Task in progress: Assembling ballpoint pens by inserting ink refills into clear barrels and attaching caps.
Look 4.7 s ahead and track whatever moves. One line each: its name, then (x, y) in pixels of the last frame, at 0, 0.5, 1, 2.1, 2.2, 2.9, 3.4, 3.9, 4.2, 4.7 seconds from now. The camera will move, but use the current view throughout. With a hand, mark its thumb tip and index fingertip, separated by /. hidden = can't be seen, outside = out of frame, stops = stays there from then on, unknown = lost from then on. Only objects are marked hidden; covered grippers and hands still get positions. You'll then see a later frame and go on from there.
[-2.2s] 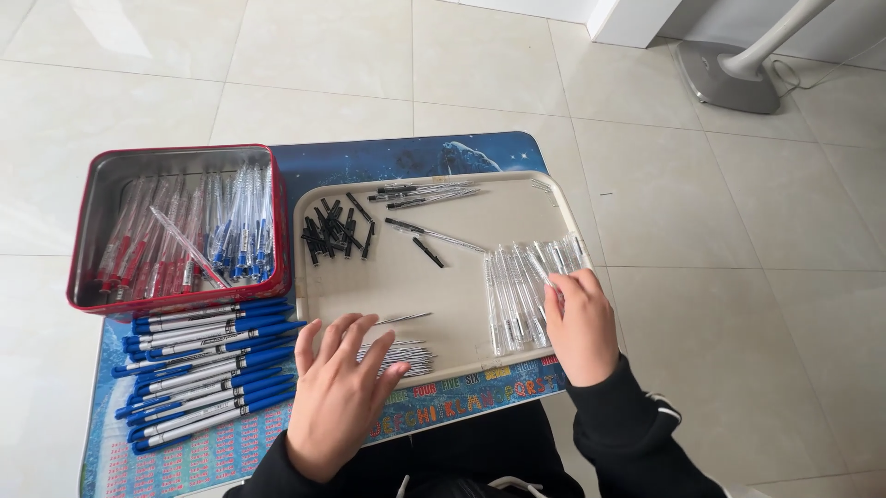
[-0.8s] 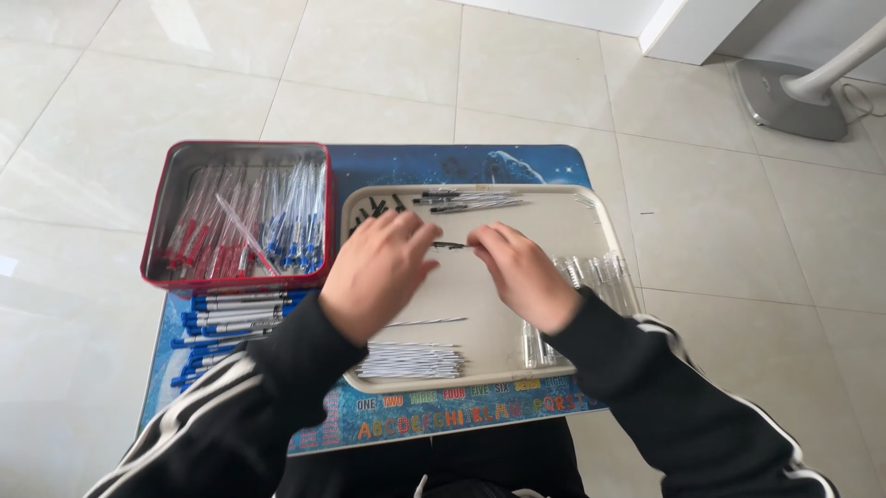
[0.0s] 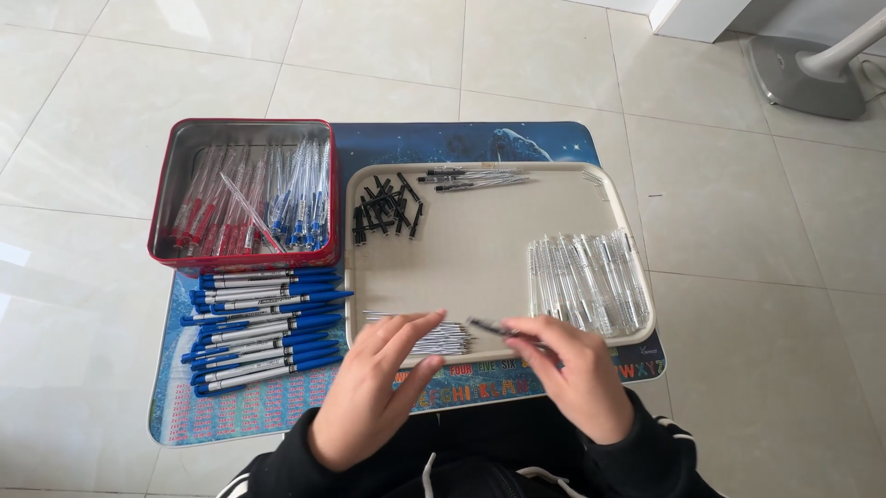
clear pen barrel: (521, 336) (508, 350) (529, 347) (548, 291) (561, 291) (609, 280) hidden hidden hidden hidden
black pen cap: (487, 326) (481, 351) (430, 329) hidden hidden hidden hidden hidden hidden hidden
thin ink refill: hidden hidden (490, 341) (439, 287) (429, 292) hidden hidden hidden hidden hidden
clear pen barrel: (487, 184) (487, 184) (487, 184) (487, 184) (487, 184) (487, 184) (493, 182) (502, 215) (494, 266) (526, 347)
black pen cap: (453, 187) (453, 187) (453, 187) (453, 187) (453, 187) (453, 187) (464, 206) (475, 224) (465, 273) (477, 362)
left hand: (439, 361)/(443, 316) (468, 361)/(472, 342) (408, 358)/(405, 350) (413, 298)/(419, 287) (401, 297)/(411, 292) (380, 320)/(420, 293) (452, 197)/(453, 202) (455, 217)/(455, 228) (455, 278)/(464, 264) (456, 381)/(451, 362)
right hand: (508, 350)/(505, 326) (500, 359)/(501, 335) (512, 356)/(504, 336) (550, 290)/(542, 288) (555, 295)/(549, 283) (588, 279)/(602, 273) (571, 300)/(573, 292) (551, 308)/(549, 298) (504, 348)/(485, 332) (515, 353)/(499, 339)

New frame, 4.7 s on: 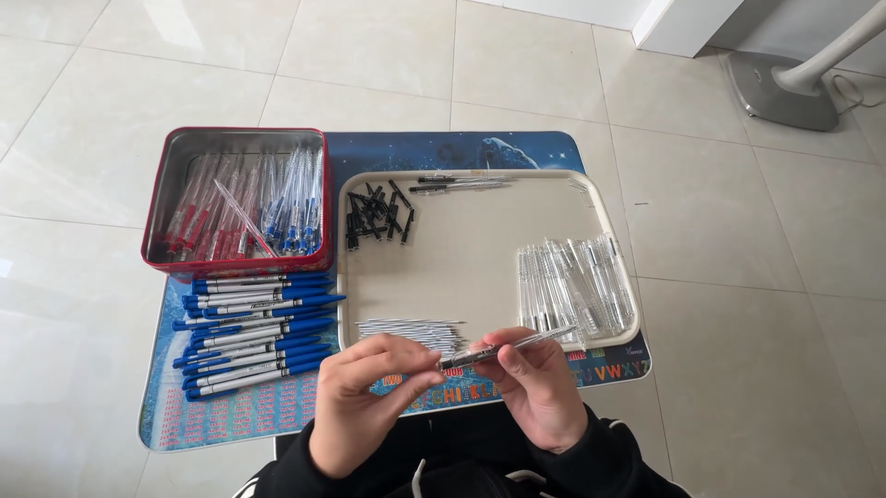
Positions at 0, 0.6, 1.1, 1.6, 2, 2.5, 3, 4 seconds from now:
clear pen barrel: (512, 344) (527, 349) (546, 320) (554, 307) (656, 272) (605, 285) hidden hidden
thin ink refill: hidden hidden (514, 323) (517, 310) (419, 300) hidden hidden hidden
clear pen barrel: (464, 185) (464, 185) (464, 185) (464, 185) (464, 185) (464, 185) (467, 185) (540, 331)
black pen cap: (426, 188) (426, 188) (426, 188) (426, 188) (426, 188) (426, 188) (441, 229) (483, 343)
left hand: (445, 379)/(440, 360) (441, 361)/(439, 368) (363, 240)/(357, 252) (472, 323)/(477, 311) (379, 309)/(389, 306) (353, 329)/(387, 312) (416, 189)/(422, 197) (469, 364)/(463, 353)
right hand: (503, 353)/(487, 340) (501, 358)/(492, 347) (532, 323)/(522, 316) (517, 310)/(507, 306) (637, 275)/(620, 291) (582, 297)/(608, 319) (538, 316)/(547, 314) (516, 336)/(499, 330)

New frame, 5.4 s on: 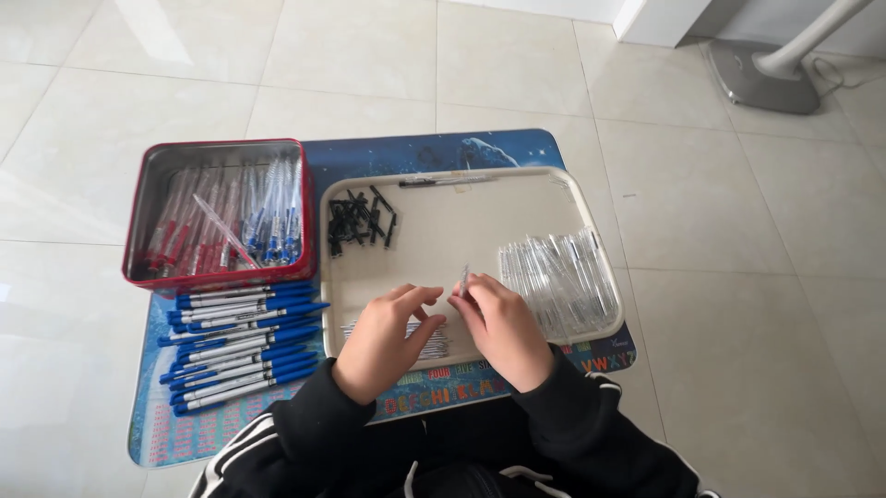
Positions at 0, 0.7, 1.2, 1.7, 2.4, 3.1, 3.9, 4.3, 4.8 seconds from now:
clear pen barrel: (465, 284) (502, 278) (596, 250) (586, 267) hidden hidden hidden hidden hidden
thin ink refill: hidden (477, 285) (406, 312) hidden hidden hidden hidden hidden hidden
clear pen barrel: (451, 181) (451, 181) (451, 181) (451, 181) (450, 198) (504, 337) (530, 319) (522, 309) (508, 279)
black pen cap: (417, 184) (417, 184) (417, 184) (417, 184) (434, 255) (459, 354) (424, 332) (358, 252) (353, 251)
thin ink refill: hidden hidden hidden hidden hidden hidden hidden (498, 315) (485, 292)
left hand: (436, 316)/(443, 294) (433, 308)/(438, 294) (366, 322)/(384, 318) (373, 268)/(400, 261) (417, 199)/(418, 210) (442, 374)/(439, 358) (400, 353)/(394, 349) (324, 288)/(336, 285) (450, 311)/(454, 309)
right hand: (451, 297)/(455, 300) (473, 282)/(462, 285) (621, 268)/(614, 253) (580, 283)/(587, 284) (518, 311)/(519, 303) (488, 352)/(476, 345) (517, 325)/(507, 322) (483, 325)/(472, 319) (482, 301)/(474, 294)

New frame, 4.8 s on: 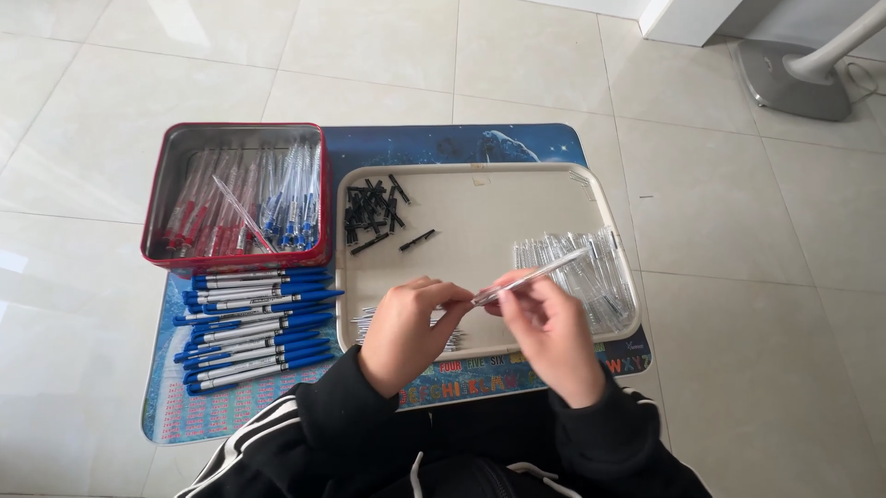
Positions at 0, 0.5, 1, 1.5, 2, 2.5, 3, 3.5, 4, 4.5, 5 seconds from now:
clear pen barrel: (529, 277) (627, 275) (578, 268) (545, 231) (575, 243) (568, 240) (551, 249) (544, 260) (557, 251) (504, 175) (493, 157)
thin ink refill: (504, 288) (412, 284) (465, 293) (476, 240) hidden hidden hidden hidden hidden hidden hidden
black pen cap: (417, 241) (417, 241) (417, 241) (417, 241) (418, 241) (474, 264) (466, 270) (469, 286) (491, 281) (473, 228) (459, 190)
left hand: (467, 305)/(471, 304) (380, 292)/(384, 294) (412, 302)/(419, 298) (423, 253)/(425, 243) (415, 265)/(400, 261) (451, 272)/(453, 280) (437, 280)/(440, 287) (455, 305)/(453, 309) (497, 292)/(496, 285) (470, 187)/(468, 190) (460, 181)/(453, 190)
right hand: (501, 298)/(493, 290) (603, 280)/(592, 267) (545, 289)/(540, 277) (522, 259)/(514, 250) (564, 270)/(559, 258) (540, 270)/(533, 257) (528, 281)/(521, 271) (524, 295)/(512, 288) (490, 296)/(485, 286) (556, 269)/(544, 244) (596, 282)/(592, 275)

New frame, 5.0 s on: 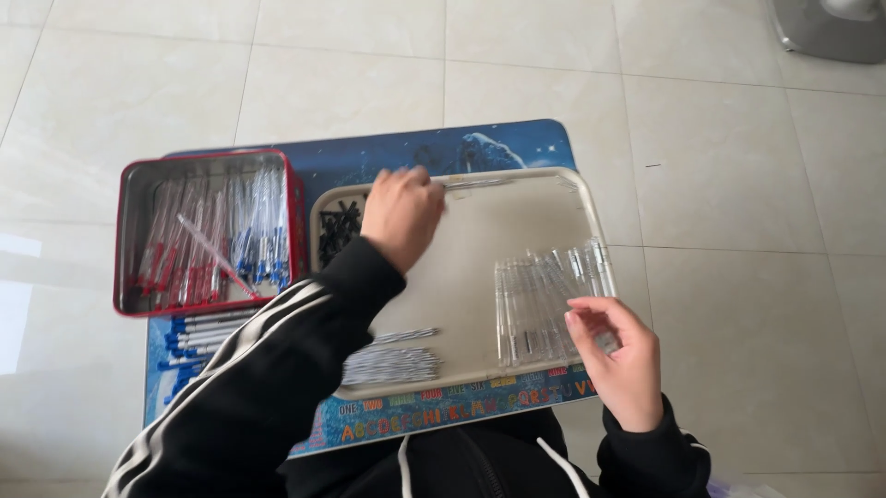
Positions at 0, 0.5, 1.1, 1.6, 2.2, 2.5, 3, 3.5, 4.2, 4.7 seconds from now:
black pen cap: (341, 272) (341, 272) (341, 272) (341, 272) (341, 272) (341, 272) (349, 279) (356, 286) (424, 366) (448, 402)
black pen cap: (428, 229) (423, 190) stops
clear pen barrel: hidden (593, 287) (599, 292) (604, 300) (546, 300) (539, 302) (539, 322) (526, 328) (515, 334) (490, 374)
thin ink refill: hidden hidden hidden (425, 354) (446, 340) (444, 341) hidden hidden hidden hidden
left hand: (436, 199)/(429, 208) (361, 346)/(358, 339) (360, 339)/(356, 344) (374, 379)/(387, 362) (386, 375)/(394, 356) (388, 372)/(398, 355) (347, 286)/(344, 276) (320, 306)/(333, 305) (393, 383)/(407, 373) (439, 446)/(444, 389)
right hand: (570, 318)/(567, 309) (570, 315)/(581, 313) (591, 302)/(597, 292) (580, 323)/(588, 313) (546, 315)/(542, 297) (537, 315)/(533, 299) (552, 317)/(543, 316) (525, 327)/(513, 323) (512, 332)/(497, 332) (487, 378)/(476, 375)

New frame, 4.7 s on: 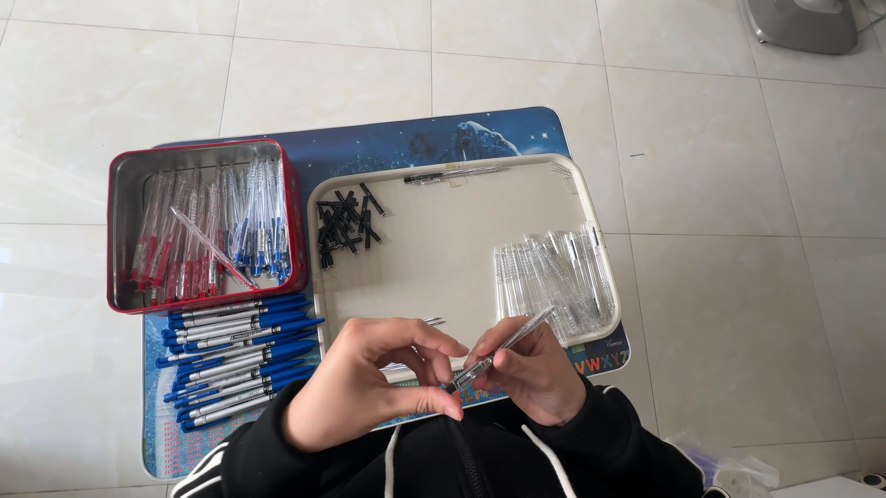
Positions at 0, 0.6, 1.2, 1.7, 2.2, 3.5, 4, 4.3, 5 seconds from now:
black pen cap: (465, 376) (466, 327) (433, 185) (424, 188) stops
clear pen barrel: (507, 346) (519, 318) (465, 177) stops
clear pen barrel: hidden hidden hidden (583, 280) (591, 300) (585, 312) (544, 318) (548, 301) (540, 294)
thin ink refill: hidden hidden hidden hidden (390, 327) (398, 322) (393, 324) (445, 329) (459, 324)
left hand: (458, 420)/(458, 366) (449, 330)/(448, 327) (408, 190)/(406, 198) (410, 302)/(404, 290) (382, 355)/(372, 348) (371, 333)/(369, 337) (359, 330)/(356, 333) (384, 352)/(384, 358) (393, 350)/(403, 353)
right hand: (495, 358)/(483, 356) (476, 338)/(468, 310) (573, 305)/(574, 288) (569, 292)/(571, 282) (599, 302)/(592, 283) (595, 305)/(594, 310) (549, 319)/(536, 317) (559, 301)/(552, 287) (553, 295)/(546, 287)

